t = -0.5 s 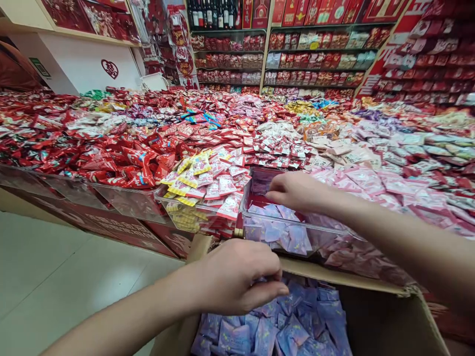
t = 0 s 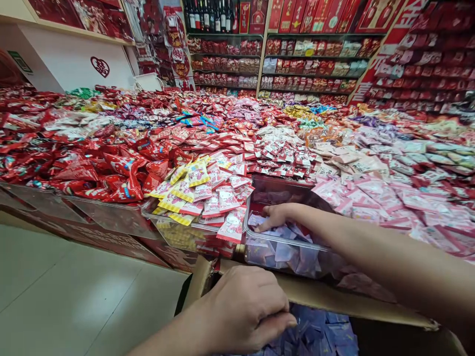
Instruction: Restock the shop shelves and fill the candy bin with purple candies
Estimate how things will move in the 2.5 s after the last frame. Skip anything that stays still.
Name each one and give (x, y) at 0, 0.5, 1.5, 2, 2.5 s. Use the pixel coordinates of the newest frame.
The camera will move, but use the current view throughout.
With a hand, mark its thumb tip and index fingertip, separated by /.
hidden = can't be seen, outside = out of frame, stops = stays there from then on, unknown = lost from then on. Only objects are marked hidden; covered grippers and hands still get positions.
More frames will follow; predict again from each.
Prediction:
bunch of purple candy packets: hidden hidden (260, 203) (274, 237) (271, 241)
left hand: (293, 324)/(283, 319) (294, 319)/(286, 316) (287, 190)/(282, 175) (302, 228)/(316, 212) (302, 233)/(315, 226)
right hand: (256, 234)/(262, 218) (260, 229)/(250, 221) (290, 201)/(270, 180) unknown

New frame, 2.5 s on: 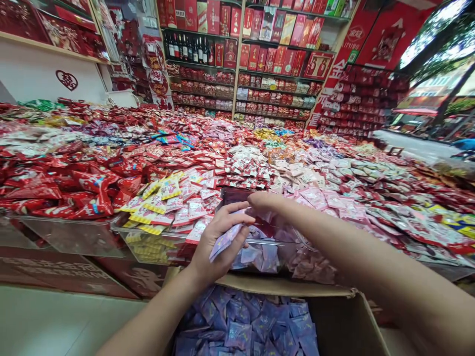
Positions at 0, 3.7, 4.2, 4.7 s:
bunch of purple candy packets: (226, 240) (229, 211) (227, 207) (229, 206)
pink candy packet: hidden hidden (291, 181) (373, 198)
left hand: (248, 232)/(256, 225) (250, 206)/(255, 201) stops

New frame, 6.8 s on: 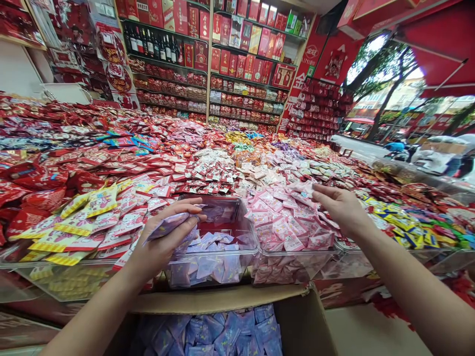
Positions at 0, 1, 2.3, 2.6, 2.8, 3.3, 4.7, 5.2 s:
bunch of purple candy packets: (168, 225) (195, 213) (224, 242) (248, 297) (252, 293) (249, 302) (187, 284) (224, 259)
left hand: (199, 219)/(203, 214) (212, 229)/(212, 214) (208, 253)/(220, 241) (240, 339)/(253, 327) outside outside (203, 243)/(207, 240) (221, 260)/(205, 211)
right hand: (312, 193)/(311, 188) (195, 212)/(196, 214) (223, 200)/(219, 208) (158, 263)/(168, 254) (171, 241)/(178, 242) (194, 257)/(188, 247) (221, 214)/(215, 212) (220, 225)/(233, 205)

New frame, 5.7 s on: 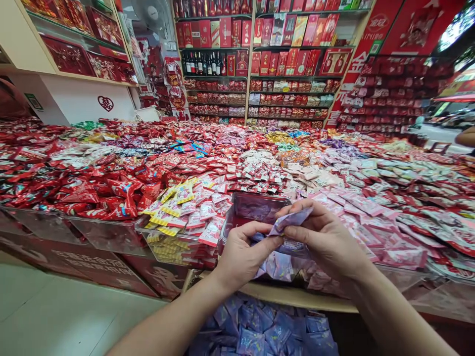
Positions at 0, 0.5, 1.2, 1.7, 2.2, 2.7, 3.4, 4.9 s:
bunch of purple candy packets: (269, 240) (263, 237) (295, 252) (314, 292) (307, 281) (306, 278) (312, 309) (313, 305)
purple candy packet: (291, 222) (307, 233) (294, 210) (287, 197) hidden hidden hidden hidden
left hand: (284, 239)/(284, 232) (282, 238)/(277, 228) (293, 260)/(295, 251) (317, 295)/(325, 300) (338, 355)/outside (334, 350)/(331, 341) (326, 334)/(320, 325) (309, 275)/(304, 284)
right hand: (286, 228)/(293, 215) (311, 236)/(319, 230) (336, 250)/(316, 228) (282, 210)/(285, 195) unknown

